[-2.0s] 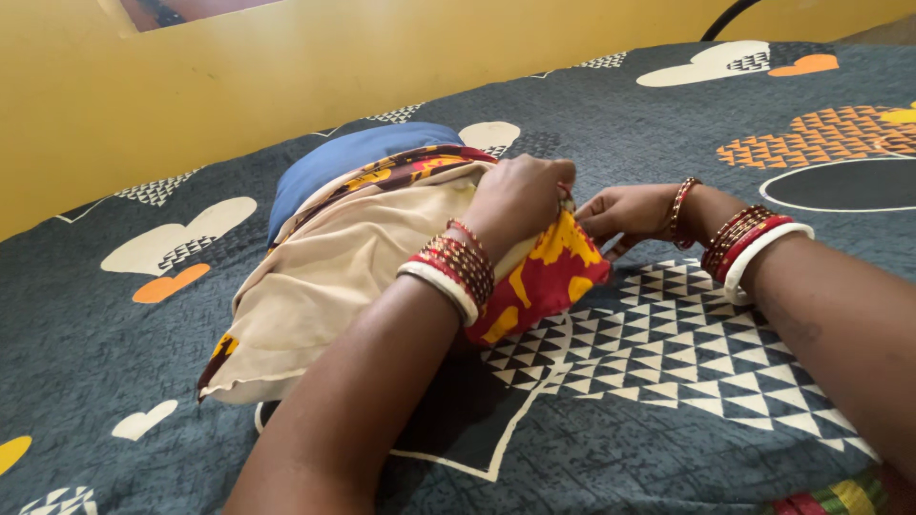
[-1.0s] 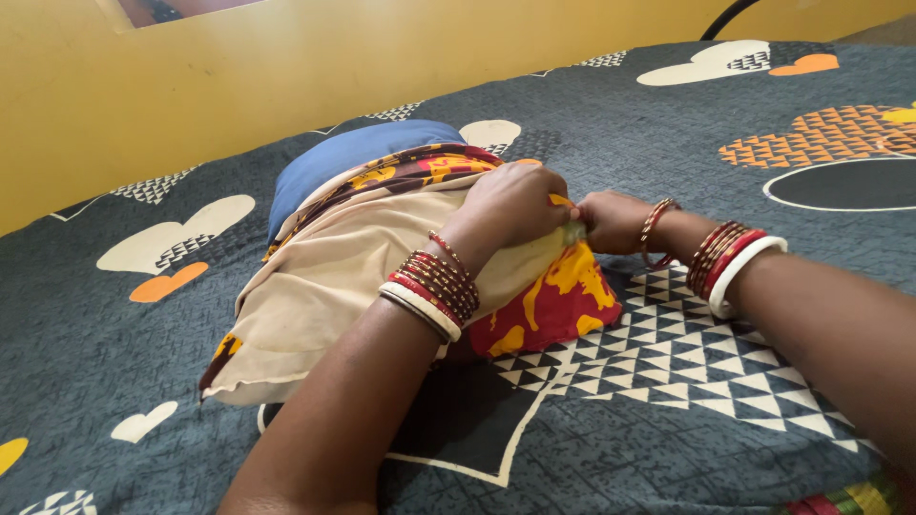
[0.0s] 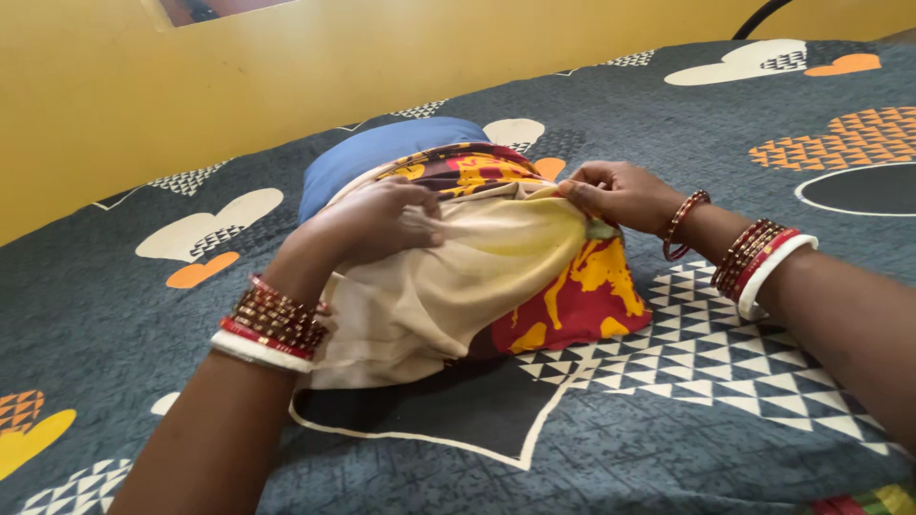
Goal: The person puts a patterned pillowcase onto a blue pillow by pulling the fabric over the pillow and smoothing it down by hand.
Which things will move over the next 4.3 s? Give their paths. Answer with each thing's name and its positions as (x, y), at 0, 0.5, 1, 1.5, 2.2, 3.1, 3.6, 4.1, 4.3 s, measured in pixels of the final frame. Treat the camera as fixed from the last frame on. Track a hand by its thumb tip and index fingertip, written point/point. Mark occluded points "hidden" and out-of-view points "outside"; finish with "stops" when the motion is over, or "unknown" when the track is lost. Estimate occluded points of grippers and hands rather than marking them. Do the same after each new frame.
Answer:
beige, red and yellow patterned pillowcase: (465, 257) (461, 255) (465, 257) (465, 260) (436, 264) (429, 223) (453, 241) (472, 242) (477, 238)
blue pillow: (381, 146) (370, 146) (364, 149) (372, 149) (361, 153) (342, 159) (293, 173) (310, 169) (315, 166)
left hand: (442, 244)/(438, 219) (433, 206)/(421, 199) (441, 226)/(430, 210) (368, 232)/(359, 219) (311, 285)/(314, 288) (313, 257)/(337, 252) (285, 247)/(320, 239) (340, 299)/(348, 293) (329, 273)/(328, 280)
right hand: (568, 191)/(567, 199) (551, 224)/(546, 208) (563, 204)/(579, 207) (577, 231)/(583, 222) (515, 258)/(525, 247) (385, 330)/(369, 294) (346, 352)/(324, 308) (356, 361)/(326, 331) (362, 368)/(334, 342)

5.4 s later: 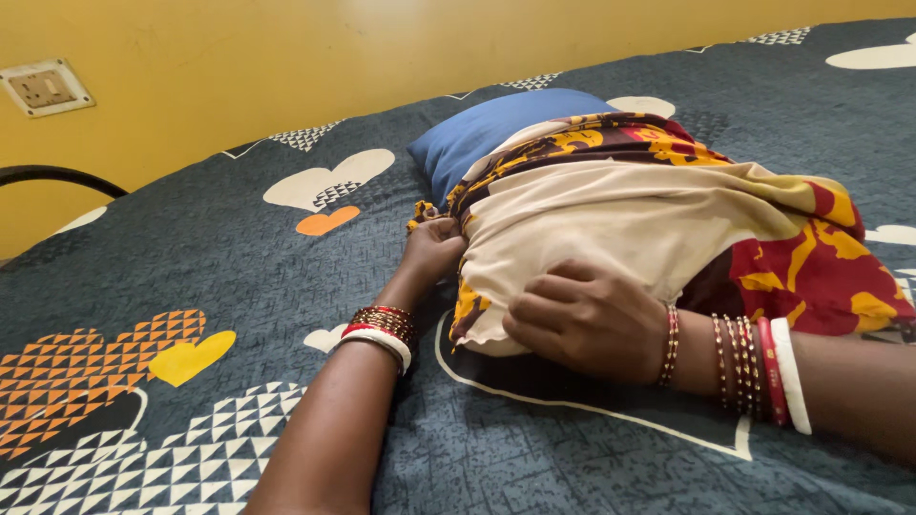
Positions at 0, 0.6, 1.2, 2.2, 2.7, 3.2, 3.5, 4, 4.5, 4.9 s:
beige, red and yellow patterned pillowcase: (637, 229) (549, 231) (571, 242) (572, 181) (621, 225) (597, 193) (610, 191) (543, 209) (532, 208) (542, 219)
blue pillow: (490, 122) (482, 125) (484, 126) (502, 112) (504, 115) (518, 109) (545, 107) (528, 103) stops
left hand: (463, 241)/(458, 249) (464, 213)/(460, 211) (509, 196)/(501, 194) (674, 293)/(678, 224) (608, 274)/(624, 195) (682, 319)/(732, 228) (573, 286)/(635, 174) (843, 212)/(799, 193) (808, 207)/(704, 207) (747, 220)/(723, 209)
right hand: (532, 340)/(511, 324) (567, 243)/(570, 225) (604, 253)/(589, 228) (662, 175)/(666, 163) (783, 242)/(779, 240) (786, 228)/(781, 233) (767, 237)/(747, 243) (721, 213)/(699, 231) (688, 227)/(688, 231) (712, 236)/(692, 239)

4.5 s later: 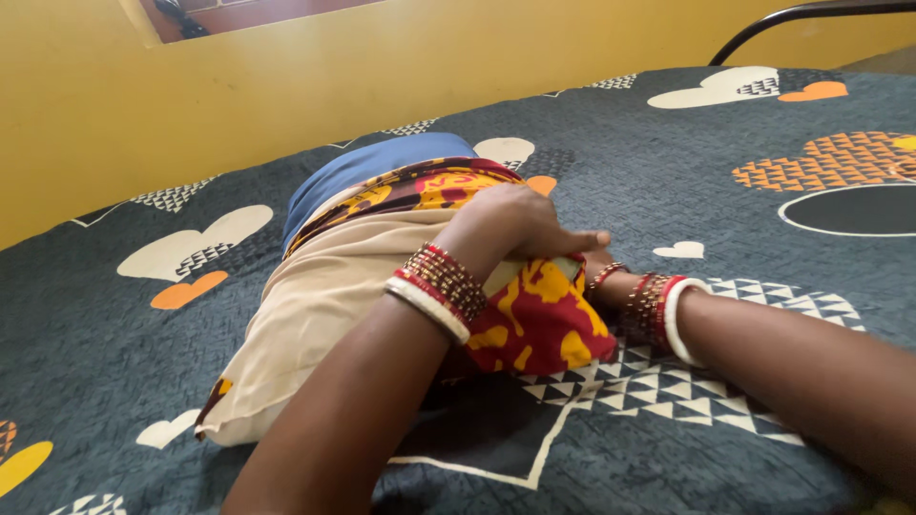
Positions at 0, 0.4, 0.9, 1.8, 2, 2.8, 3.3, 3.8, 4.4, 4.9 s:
beige, red and yellow patterned pillowcase: (386, 257) (399, 267) (409, 268) (371, 261) (355, 257) (385, 266) (388, 260) (387, 253) (411, 226) (413, 222)
left hand: (604, 242)/(534, 245) (573, 253)/(557, 244) (591, 238)/(592, 222) (497, 250)/(493, 247) (478, 247)/(477, 248) (553, 228)/(544, 212) (568, 243)/(574, 239) (578, 198)/(575, 195) (515, 312)/(490, 265) (473, 299)/(457, 274)
right hand: (539, 260)/(544, 263) (555, 269)/(544, 271) (587, 277)/(593, 286) (591, 255)/(585, 270) (570, 232)/(567, 246) (562, 244)/(564, 266) (564, 240)/(556, 250) (556, 258)/(550, 268) (524, 245)/(507, 234) (530, 235)/(521, 216)

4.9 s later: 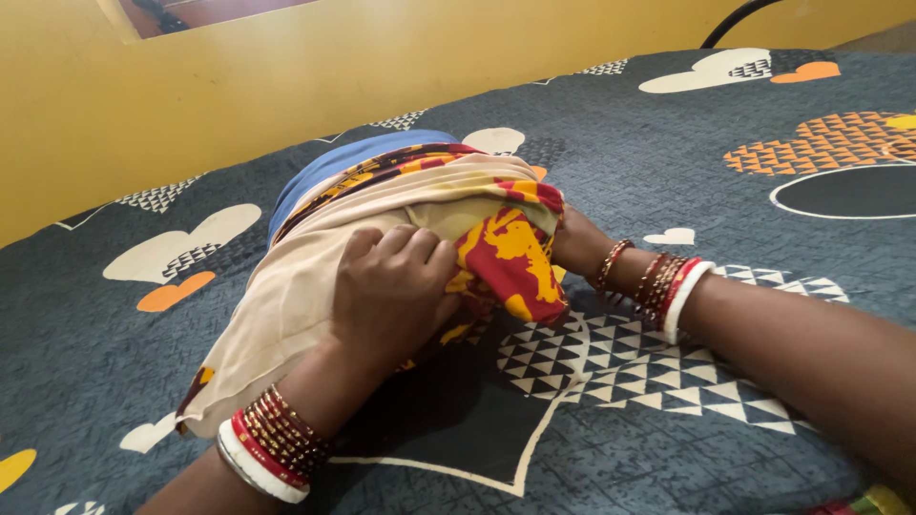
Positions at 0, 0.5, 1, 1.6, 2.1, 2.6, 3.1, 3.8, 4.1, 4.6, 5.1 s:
beige, red and yellow patterned pillowcase: (394, 217) (384, 242) (384, 255) (387, 244) (372, 235) (356, 227) (365, 242) (402, 218) (387, 243) (427, 272) (435, 270)
left hand: (456, 296)/(439, 271) (481, 317)/(469, 295) (552, 244)/(546, 231) (570, 194)/(563, 194) (542, 178)/(546, 174) (512, 167)/(516, 170) (548, 191)/(541, 164) (469, 323)/(455, 265) (484, 369)/(499, 302) (394, 247)/(384, 224) (399, 253)/(394, 236)
right hand: (515, 227)/(506, 208) (579, 251)/(581, 270) (577, 234)/(583, 258) (584, 246)/(585, 260) (560, 219)/(555, 240) (541, 235)/(546, 232) (536, 262)/(515, 253) (532, 224)/(520, 231) (533, 204)/(530, 207) (533, 211)/(549, 215) (537, 243)/(552, 245)

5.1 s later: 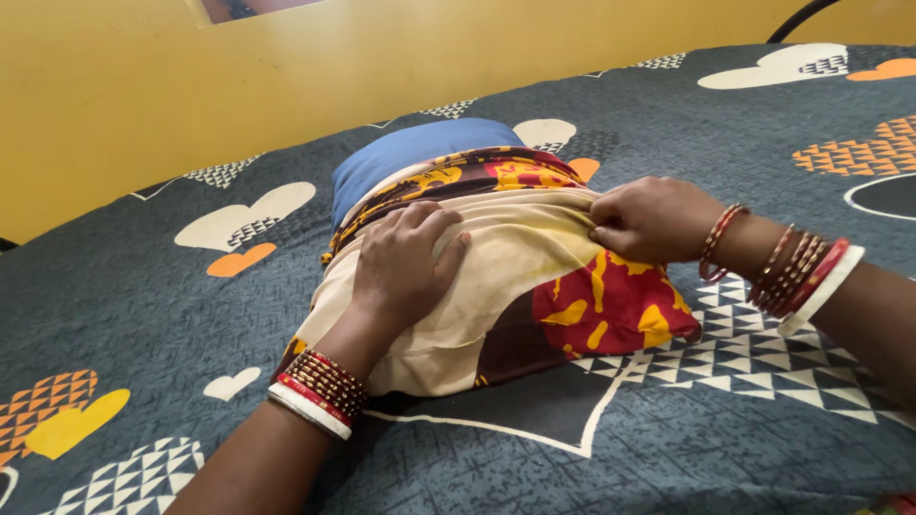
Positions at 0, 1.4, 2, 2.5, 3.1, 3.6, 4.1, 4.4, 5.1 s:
beige, red and yellow patterned pillowcase: (494, 257) (459, 259) (479, 252) (492, 248) (490, 258) (482, 245) (450, 271) (489, 258) (517, 261)
blue pillow: (409, 146) (387, 156) (372, 161) (364, 167) (361, 168) (334, 169) (373, 170) (373, 160) (385, 162)
left hand: (463, 239)/(457, 222) (379, 236)/(372, 227) (367, 242)/(371, 246) (351, 298)/(361, 289) (344, 284)/(347, 276) (354, 224)/(359, 229) (379, 263)/(379, 258) (362, 220)/(373, 216) (489, 252)/(480, 239)
right hand: (594, 235)/(608, 237) (500, 270)/(488, 247) (379, 373)/(368, 358) (406, 353)/(393, 342) (383, 389)/(365, 359) (319, 356)/(309, 332) (401, 242)/(387, 228) (525, 212)/(536, 197) (552, 219)/(566, 216)

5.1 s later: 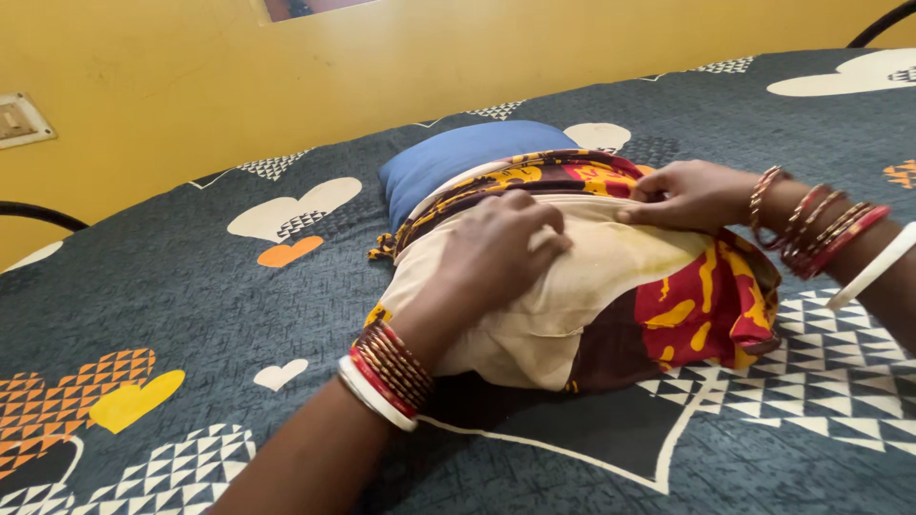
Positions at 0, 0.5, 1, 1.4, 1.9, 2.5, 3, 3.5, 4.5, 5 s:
beige, red and yellow patterned pillowcase: (587, 257) (548, 215) (529, 211) (525, 232) (501, 228) (529, 240) (525, 204) (506, 229) (510, 241) (506, 239)
blue pillow: (458, 149) (471, 147) (475, 145) (475, 139) (475, 139) (484, 140) (495, 133) stops
left hand: (566, 245)/(555, 232) (656, 318)/(663, 244) (601, 283)/(618, 223) (671, 292)/(670, 244) (629, 227)/(629, 221) (660, 333)/(678, 256) (558, 296)/(558, 243) (621, 291)/(622, 274) (628, 301)/(622, 274) (621, 286)/(621, 268)
right hand: (625, 217)/(638, 215) (673, 199)/(678, 192) (735, 227)/(718, 240) (721, 247)/(709, 252) (704, 217)/(697, 221) (721, 262)/(715, 271) (641, 297)/(627, 280) (593, 270)/(585, 262) (697, 252)/(707, 285) (689, 246)/(701, 279)

